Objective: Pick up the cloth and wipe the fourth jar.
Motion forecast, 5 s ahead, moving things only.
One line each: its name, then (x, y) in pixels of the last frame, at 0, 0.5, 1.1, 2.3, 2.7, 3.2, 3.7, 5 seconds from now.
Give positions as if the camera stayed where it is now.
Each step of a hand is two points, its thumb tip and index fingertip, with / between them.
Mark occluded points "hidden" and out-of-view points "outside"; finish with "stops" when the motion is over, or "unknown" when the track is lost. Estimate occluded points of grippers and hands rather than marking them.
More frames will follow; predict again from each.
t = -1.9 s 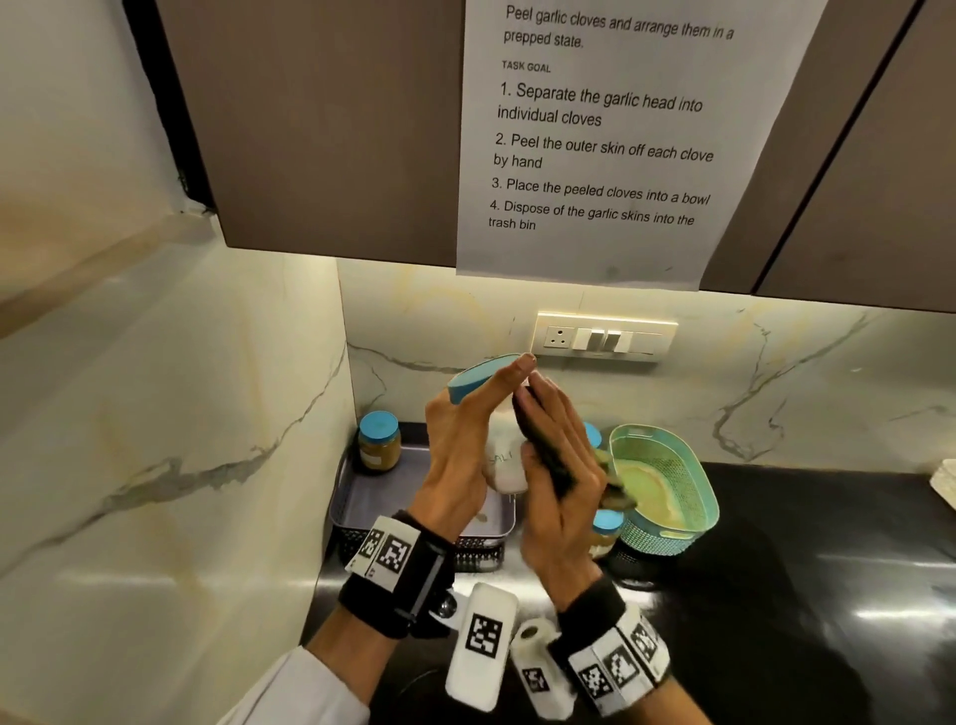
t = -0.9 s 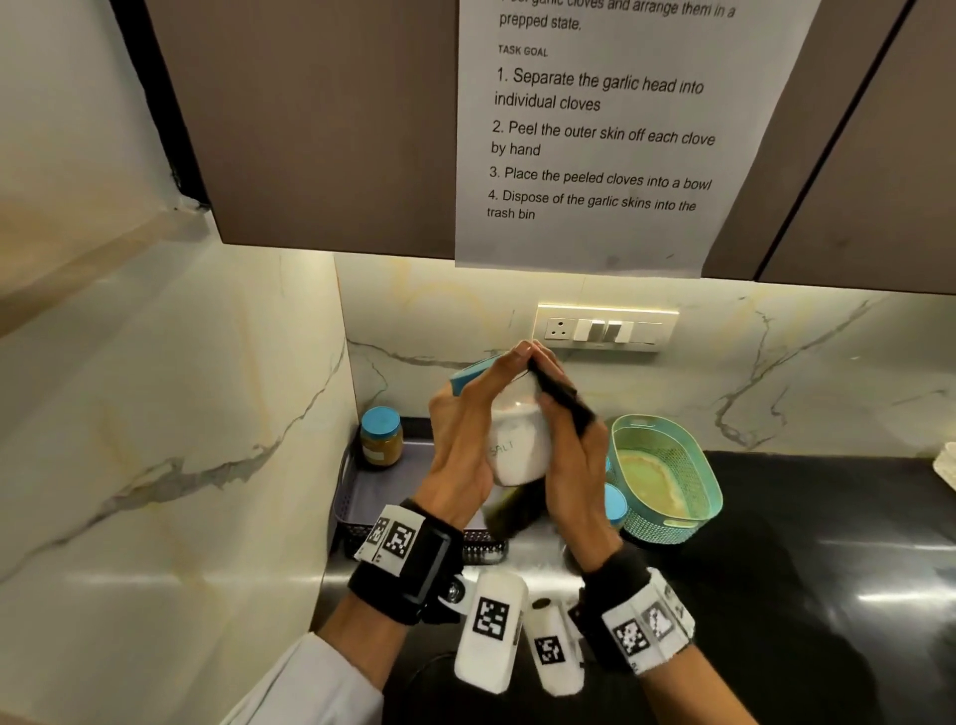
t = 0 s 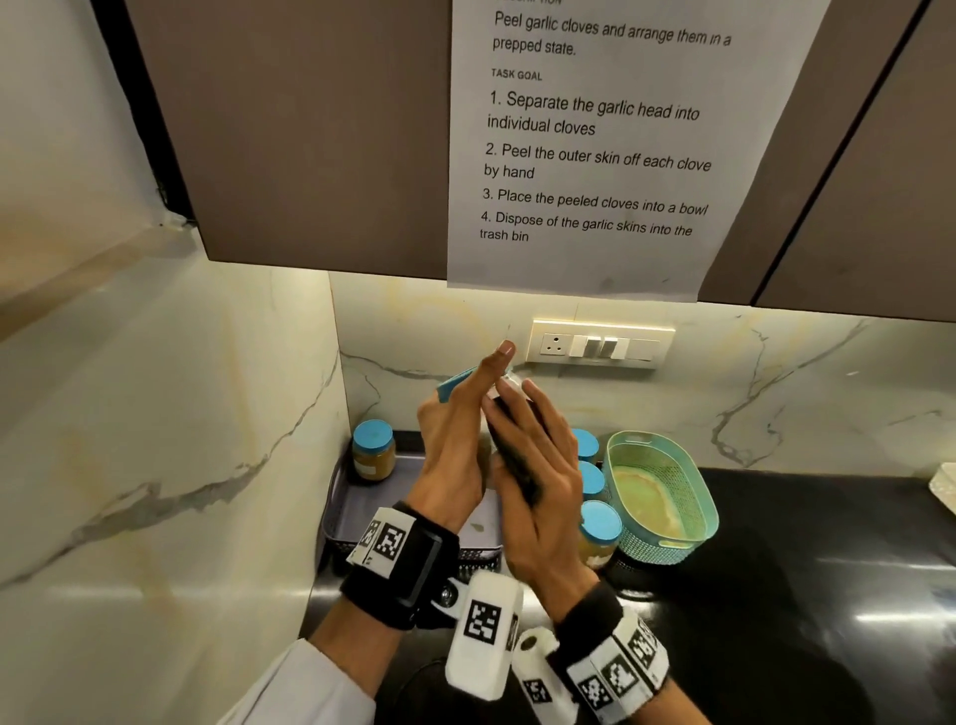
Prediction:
blue-lidded jar of white salt: (487, 422) (525, 439) (511, 429) (482, 399) (496, 436) (497, 438) (544, 446) (600, 580)
dark green cloth: (515, 453) (541, 489) (539, 480) (488, 499) (543, 469) (499, 546) (539, 560) (691, 601)
left hand: (517, 352)/(501, 380) (554, 390)/(527, 376) (520, 366)/(512, 377) (506, 382)/(456, 347) (514, 423)/(476, 384) (525, 426)/(484, 383) (581, 457)/(540, 385) (638, 589)/(626, 527)
right hand: (496, 446)/(498, 400) (558, 411)/(536, 400) (549, 394)/(526, 379) (519, 443)/(477, 432) (561, 400)/(519, 386) (531, 470)/(492, 463) (584, 478)/(547, 469) (703, 545)/(676, 543)

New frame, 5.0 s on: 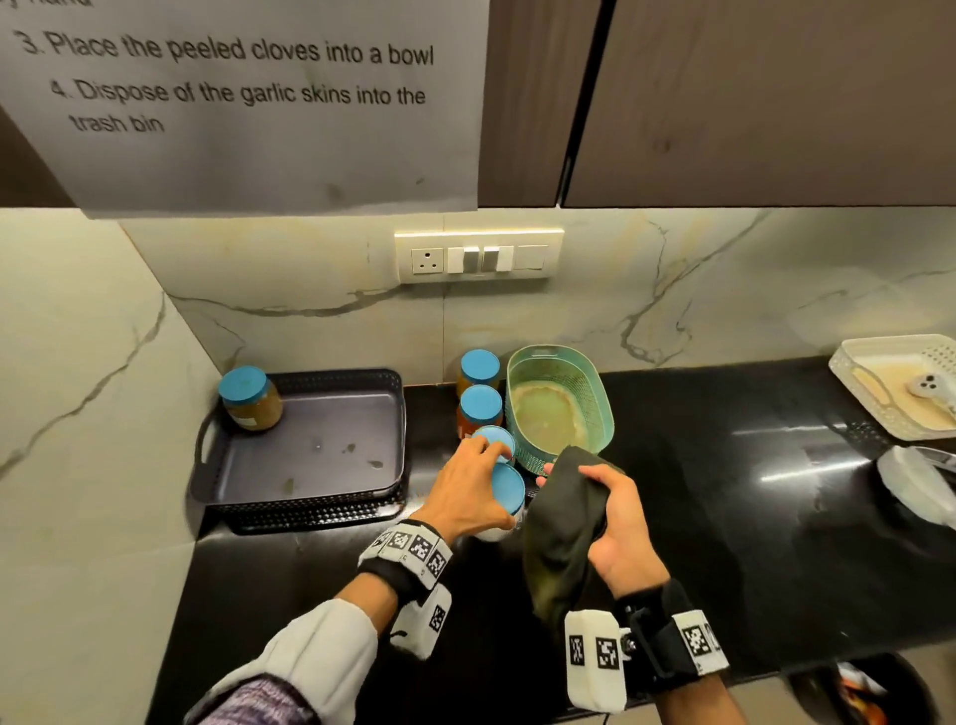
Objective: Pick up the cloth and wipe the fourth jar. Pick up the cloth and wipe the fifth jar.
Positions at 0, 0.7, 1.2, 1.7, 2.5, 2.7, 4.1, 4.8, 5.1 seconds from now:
blue-lidded jar of brown spice: (251, 399) (251, 399) (251, 399) (260, 395) (350, 563) (345, 569) (348, 568) (350, 564) (348, 559)
dark green cloth: (562, 526) (541, 497) (404, 468) (379, 478) (369, 539) (364, 553) (340, 574) (345, 566) (350, 533)
left hand: (513, 519)/(507, 457) (517, 523)/(510, 476) (308, 434)/(287, 413) (267, 394)/(236, 374) (370, 569)/(357, 514) (374, 591)/(360, 531) (361, 579)/(351, 542) (363, 574)/(353, 538) (366, 567)/(352, 530)
right hand: (574, 471)/(554, 468) (544, 445)/(524, 450) (394, 420)/(395, 425) (376, 433)/(380, 432) (353, 577)/(339, 548) (361, 610)/(330, 590) (343, 601)/(326, 591) (350, 591)/(334, 581) (357, 556)/(344, 544)

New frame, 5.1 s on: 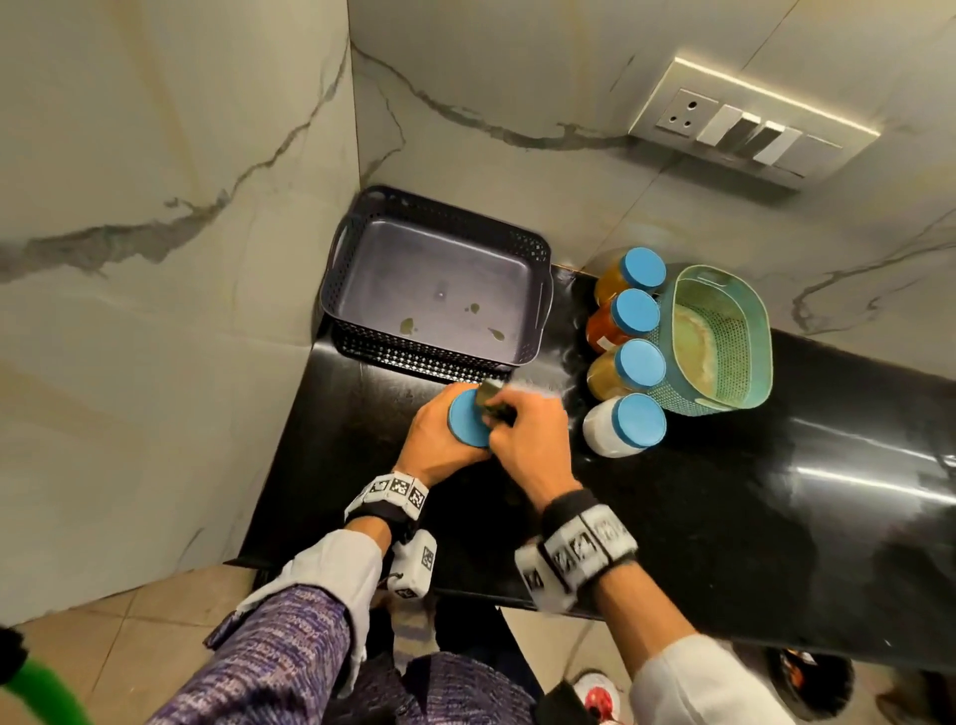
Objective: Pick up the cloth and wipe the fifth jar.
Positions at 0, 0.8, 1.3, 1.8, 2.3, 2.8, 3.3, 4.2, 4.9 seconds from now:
blue-lidded jar of brown spice: (472, 423) (479, 419) (530, 385) (560, 350) (553, 328) (546, 325) (575, 320) (600, 282) (614, 279)
dark green cloth: (491, 402) (506, 396) (584, 432) (564, 430) (621, 341) (613, 327) (579, 425) (600, 378) (599, 383)
left hand: (495, 439)/(486, 397) (500, 435)/(490, 394) (554, 337)/(553, 322) (622, 279)/(585, 253) (634, 223)/(585, 223) (600, 213)/(572, 232) (612, 198)/(579, 217) (709, 137)/(617, 172) (689, 138)/(609, 172)
right hand: (495, 427)/(483, 411) (500, 409)/(491, 392) (592, 341)/(598, 331) (637, 266)/(607, 247) (619, 306)/(615, 238) (594, 296)/(585, 236) (653, 234)/(608, 236) (693, 221)/(646, 185) (694, 198)/(631, 200)

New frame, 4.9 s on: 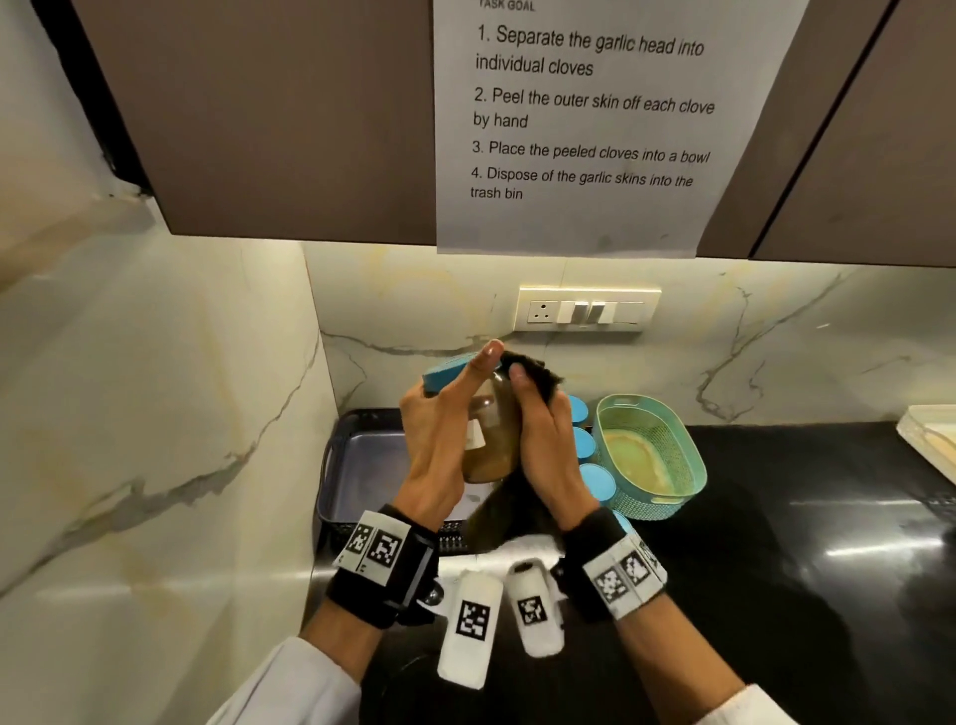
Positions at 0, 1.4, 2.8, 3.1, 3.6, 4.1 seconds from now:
dark green cloth: (514, 486) (523, 414) (546, 430) (534, 437) (532, 447) (534, 486)
left hand: (491, 348)/(480, 365) (501, 359)/(479, 371) (529, 372)/(503, 376) (519, 369)/(493, 369) (519, 373)/(489, 371) (518, 377)/(488, 364)
right hand: (520, 367)/(491, 377) (507, 393)/(491, 370) (529, 412)/(523, 373) (519, 429)/(521, 382) (525, 412)/(521, 372) (522, 369)/(506, 361)

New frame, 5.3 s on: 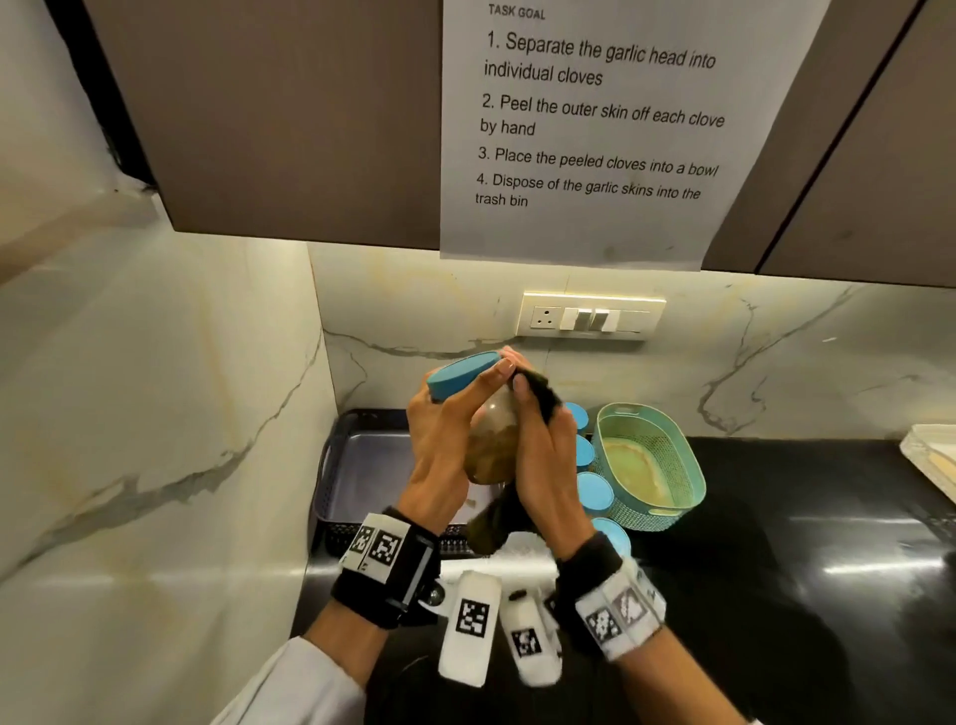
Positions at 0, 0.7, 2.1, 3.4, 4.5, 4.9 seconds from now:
dark green cloth: (515, 481) (530, 436) (523, 436) (529, 417) (522, 438) (527, 503)
left hand: (514, 366)/(480, 363) (507, 364)/(487, 364) (507, 347)/(482, 361) (506, 335)/(476, 357) (496, 361)/(460, 374) (512, 381)/(466, 369)
right hand: (522, 380)/(503, 362) (523, 402)/(513, 373) (506, 414)/(505, 372) (510, 393)/(504, 358) (505, 406)/(489, 381) (512, 368)/(486, 376)

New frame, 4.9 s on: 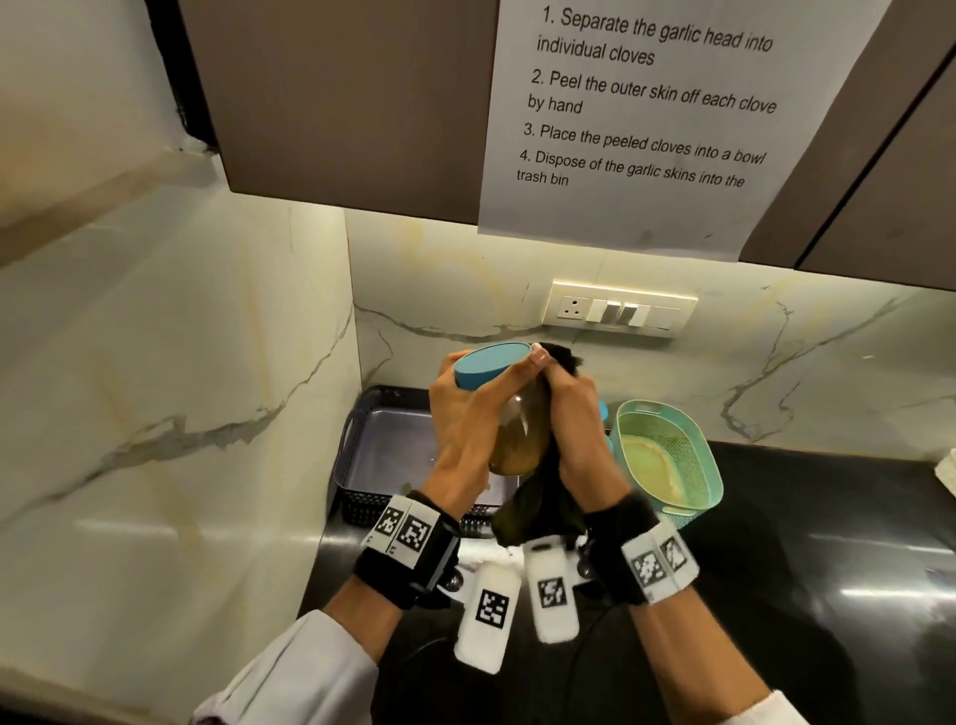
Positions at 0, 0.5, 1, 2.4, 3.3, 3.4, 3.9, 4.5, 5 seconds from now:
blue-lidded jar of brown spice: (511, 411) (504, 406) (525, 402) (511, 392) (525, 398) (526, 399) (505, 388) (491, 379) (527, 387)
dark green cloth: (542, 481) (534, 468) (542, 478) (537, 461) (545, 469) (542, 466) (549, 402) (557, 421) (543, 458)
left hand: (538, 360)/(493, 348) (526, 345)/(494, 354) (555, 356)/(525, 354) (544, 358)/(497, 331) (551, 352)/(516, 339) (551, 351)/(512, 334) (537, 329)/(493, 333) (517, 313)/(492, 339) (559, 332)/(505, 330)
right hand: (538, 349)/(511, 355) (542, 373)/(526, 356) (559, 362)/(537, 361) (553, 352)/(530, 344) (565, 359)/(539, 352) (566, 367)/(546, 352) (533, 388)/(532, 349) (507, 398)/(512, 349) (573, 355)/(556, 343)

